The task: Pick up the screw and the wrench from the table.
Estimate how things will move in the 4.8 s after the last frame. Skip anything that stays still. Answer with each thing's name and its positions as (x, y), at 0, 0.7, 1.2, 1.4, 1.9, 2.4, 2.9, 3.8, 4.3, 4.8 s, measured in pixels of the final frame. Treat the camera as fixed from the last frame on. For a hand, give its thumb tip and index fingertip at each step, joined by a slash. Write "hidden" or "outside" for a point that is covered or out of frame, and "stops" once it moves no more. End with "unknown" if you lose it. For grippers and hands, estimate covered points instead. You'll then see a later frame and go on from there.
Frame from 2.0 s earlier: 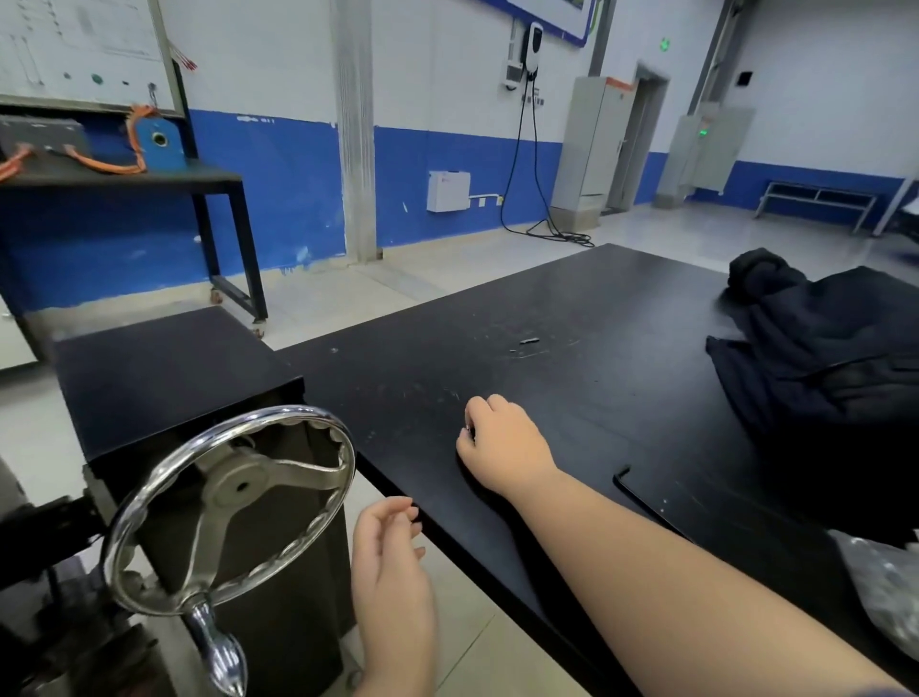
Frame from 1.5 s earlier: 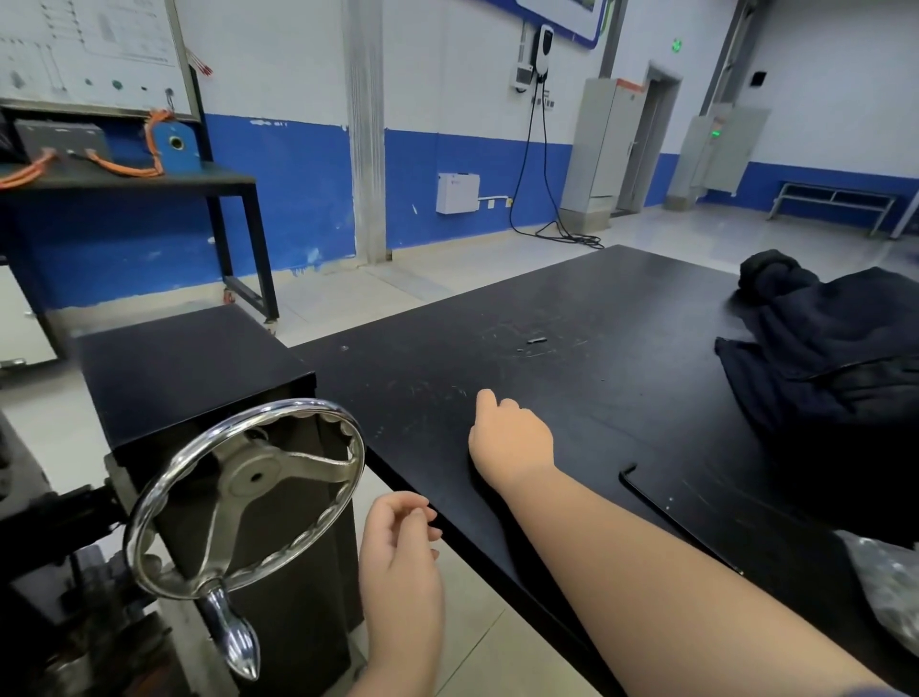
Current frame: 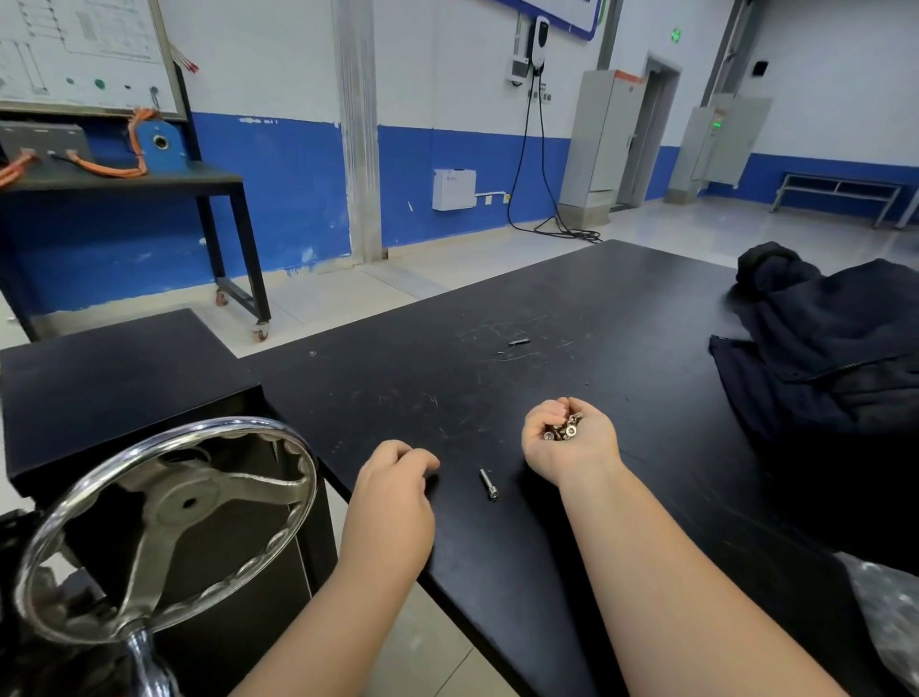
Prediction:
bunch of silver screws: (561, 428) (557, 429) (555, 429) (553, 430) (551, 430) (542, 426) (482, 439) (484, 443) (452, 484) outside
black L-shaped hex wrench: (643, 540) (643, 540) (643, 540) (643, 540) (643, 540) (643, 540) (643, 540) (643, 540) (608, 523) hidden
silver socket-head screw: (488, 484) (488, 484) hidden hidden hidden (463, 442) hidden hidden hidden hidden
left hand: (413, 469)/(433, 451) (431, 422)/(402, 481) (513, 477)/(479, 488) (502, 463)/(478, 466) (505, 464)/(467, 472) (444, 393)/(483, 425) (470, 422)/(493, 402) (477, 414)/(503, 390) (445, 446)/(480, 423) (90, 617)/(128, 563)
right hand: (556, 398)/(564, 401) (552, 400)/(557, 408) (551, 397)/(557, 407) (549, 397)/(556, 407) (548, 397)/(556, 407) (543, 389)/(550, 404) (485, 364)/(483, 405) (597, 356)/(583, 367) (613, 506)/(625, 520) outside

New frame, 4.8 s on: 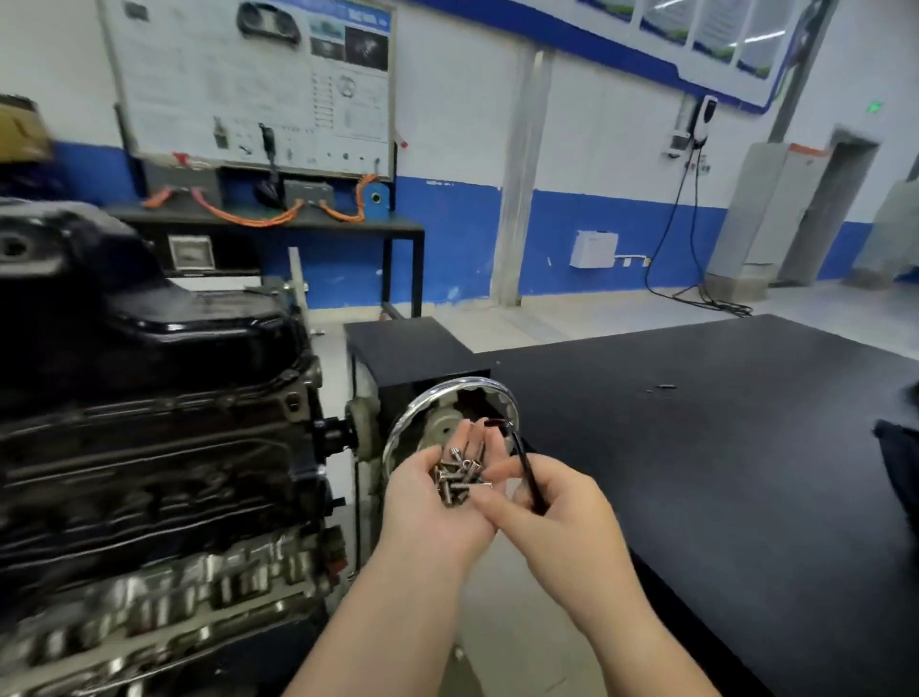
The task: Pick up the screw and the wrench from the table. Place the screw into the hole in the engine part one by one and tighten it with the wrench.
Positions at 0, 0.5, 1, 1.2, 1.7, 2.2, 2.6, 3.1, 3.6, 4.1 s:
bunch of silver screws: (457, 476) (129, 619) (106, 513) (98, 477) (72, 511) (106, 487) (121, 460) (193, 405) stops
black L-shaped hex wrench: (527, 471) (58, 581) (74, 320) (109, 334) (129, 365) (129, 373) (141, 367) (163, 368) (138, 319) (103, 291)
silver socket-head screw: (477, 487) (165, 556) (209, 379) (214, 385) (215, 396) (213, 392) (216, 382) stops
left hand: (457, 444)/(481, 421) (151, 542)/(141, 555) (127, 434)/(120, 487) (155, 439)/(169, 435) (144, 465)/(139, 467) (169, 446)/(166, 444) (181, 423)/(180, 415) (216, 377)/(219, 364) (219, 373)/(224, 373) (219, 373)/(224, 372)
right hand: (471, 489)/(483, 491) (195, 529)/(169, 553) (221, 360)/(193, 352) (225, 373)/(200, 364) (213, 376)/(209, 371) (219, 386)/(207, 382) (209, 389)/(212, 376) (220, 391)/(230, 374) (262, 346)/(238, 338) (226, 283)/(206, 307)

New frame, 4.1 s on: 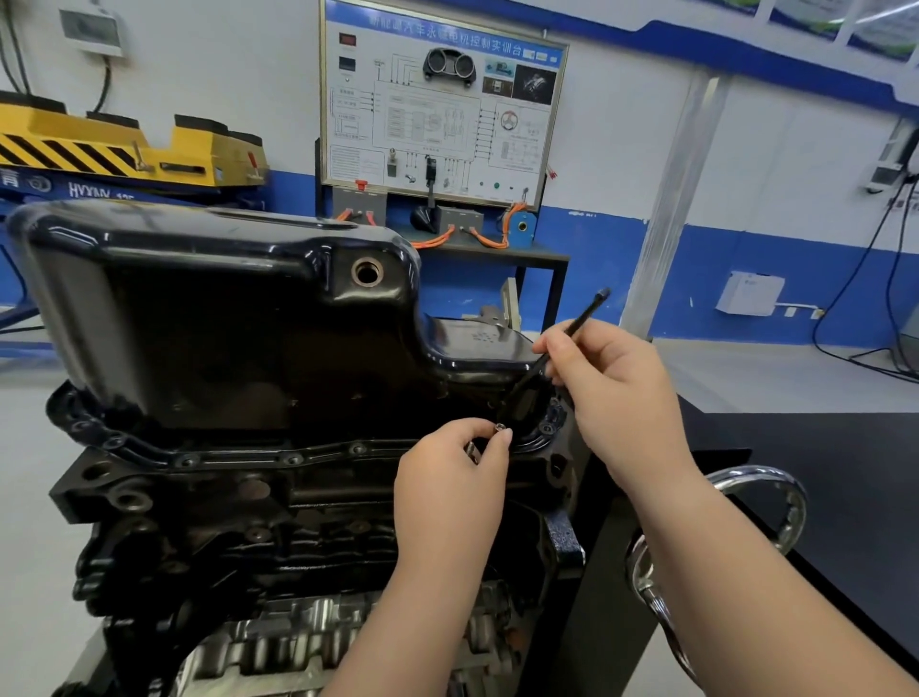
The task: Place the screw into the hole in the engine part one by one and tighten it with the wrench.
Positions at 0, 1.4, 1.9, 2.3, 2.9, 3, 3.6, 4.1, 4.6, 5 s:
bunch of silver screws: (472, 451) (446, 503) (472, 471) (472, 466) (469, 467) (467, 465) (469, 414) stops
black L-shaped hex wrench: (553, 349) (518, 359) (519, 361) (532, 359) (519, 359) (520, 358) (502, 358) (509, 362) (517, 356) (521, 360)
silver socket-head screw: (500, 428) (499, 446) (497, 441) (498, 436) (500, 438) (500, 436) (499, 446) stops
left hand: (506, 422)/(503, 420) (491, 472)/(501, 462) (508, 436)/(509, 438) (502, 428)/(509, 431) (505, 429)/(508, 432) (504, 430)/(505, 430) (515, 401)/(506, 424) (519, 409)/(514, 421) stops
right hand: (551, 328)/(531, 354) (497, 347)/(492, 362) (487, 366)/(513, 381) (511, 353)/(484, 363) (491, 377)/(497, 379) (486, 380)/(508, 391) (509, 360)/(497, 325) (497, 355)/(484, 345) (491, 364)/(500, 358) (504, 359)/(481, 345)

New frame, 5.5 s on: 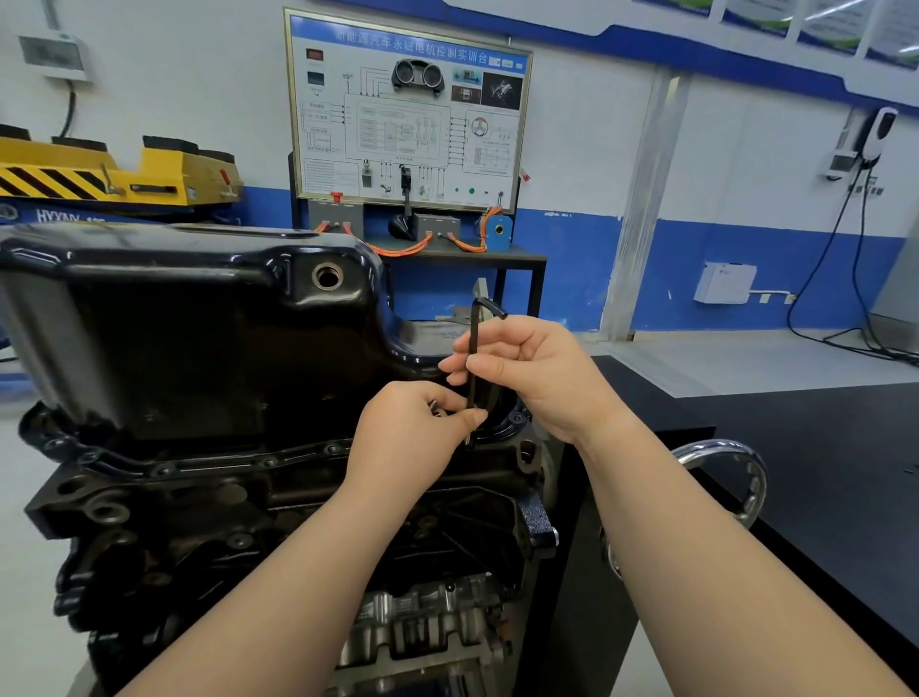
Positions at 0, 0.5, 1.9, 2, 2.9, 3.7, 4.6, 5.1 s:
right hand: (464, 358)/(454, 340) (465, 367)/(470, 348) (453, 368)/(478, 362) (452, 370)/(482, 364) (468, 363)/(461, 357) (476, 348)/(451, 330) (458, 357)/(482, 353) (459, 347)/(435, 332)

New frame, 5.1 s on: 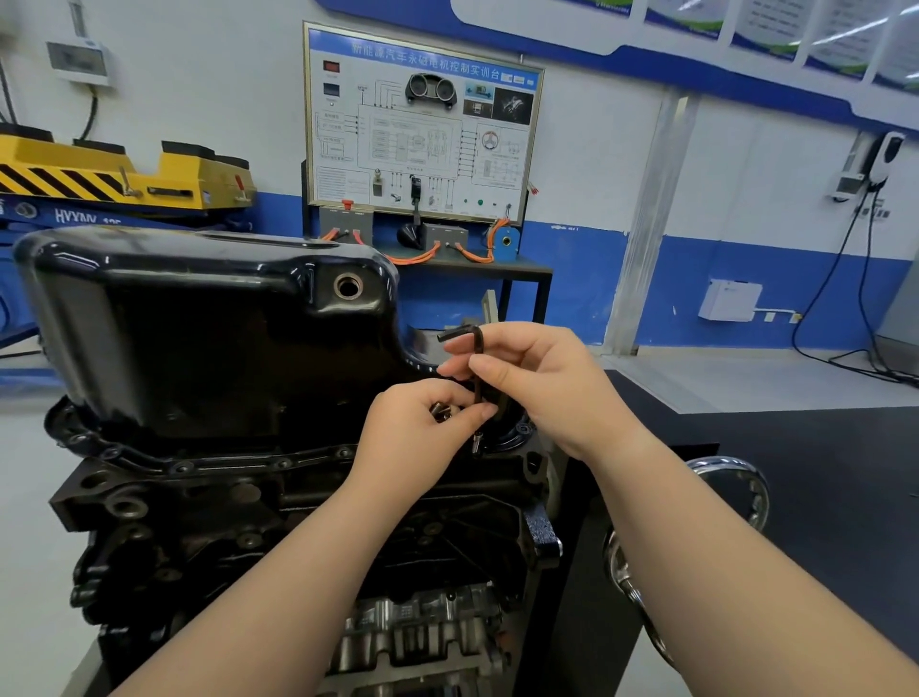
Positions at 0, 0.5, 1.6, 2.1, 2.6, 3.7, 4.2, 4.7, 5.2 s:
right hand: (471, 357)/(449, 342) (487, 348)/(480, 340) (484, 364)/(469, 352) (469, 372)/(481, 364) (463, 374)/(478, 366) (467, 370)/(484, 358) (458, 368)/(471, 368) (487, 364)/(468, 350) (468, 371)/(486, 366)

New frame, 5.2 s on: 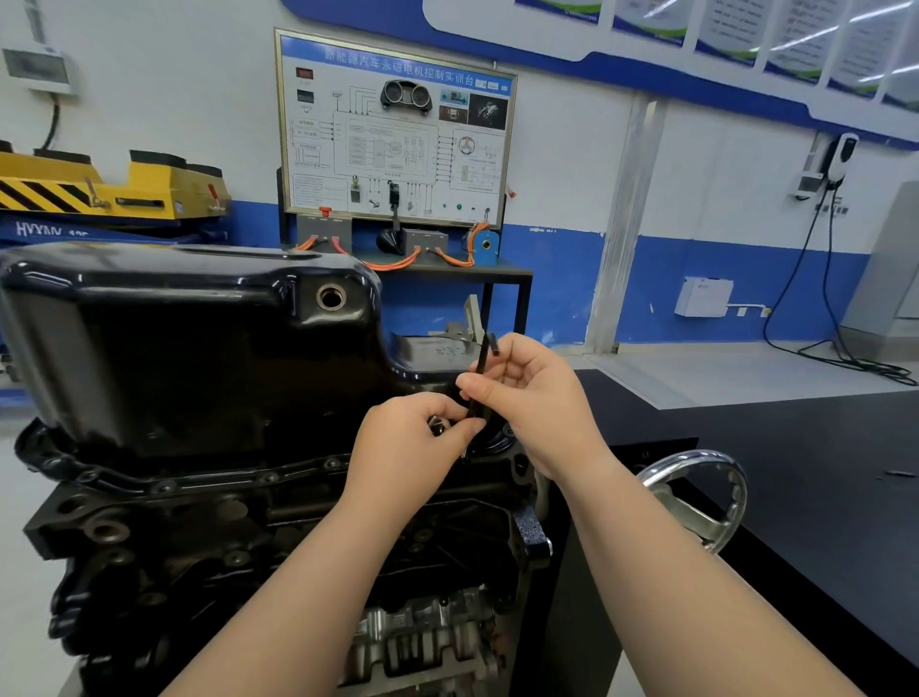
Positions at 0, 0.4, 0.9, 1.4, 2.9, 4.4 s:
right hand: (454, 376)/(471, 372) (442, 382)/(462, 381) (472, 366)/(444, 343) (462, 375)/(473, 363) (450, 383)/(455, 372) (448, 387)/(459, 380)

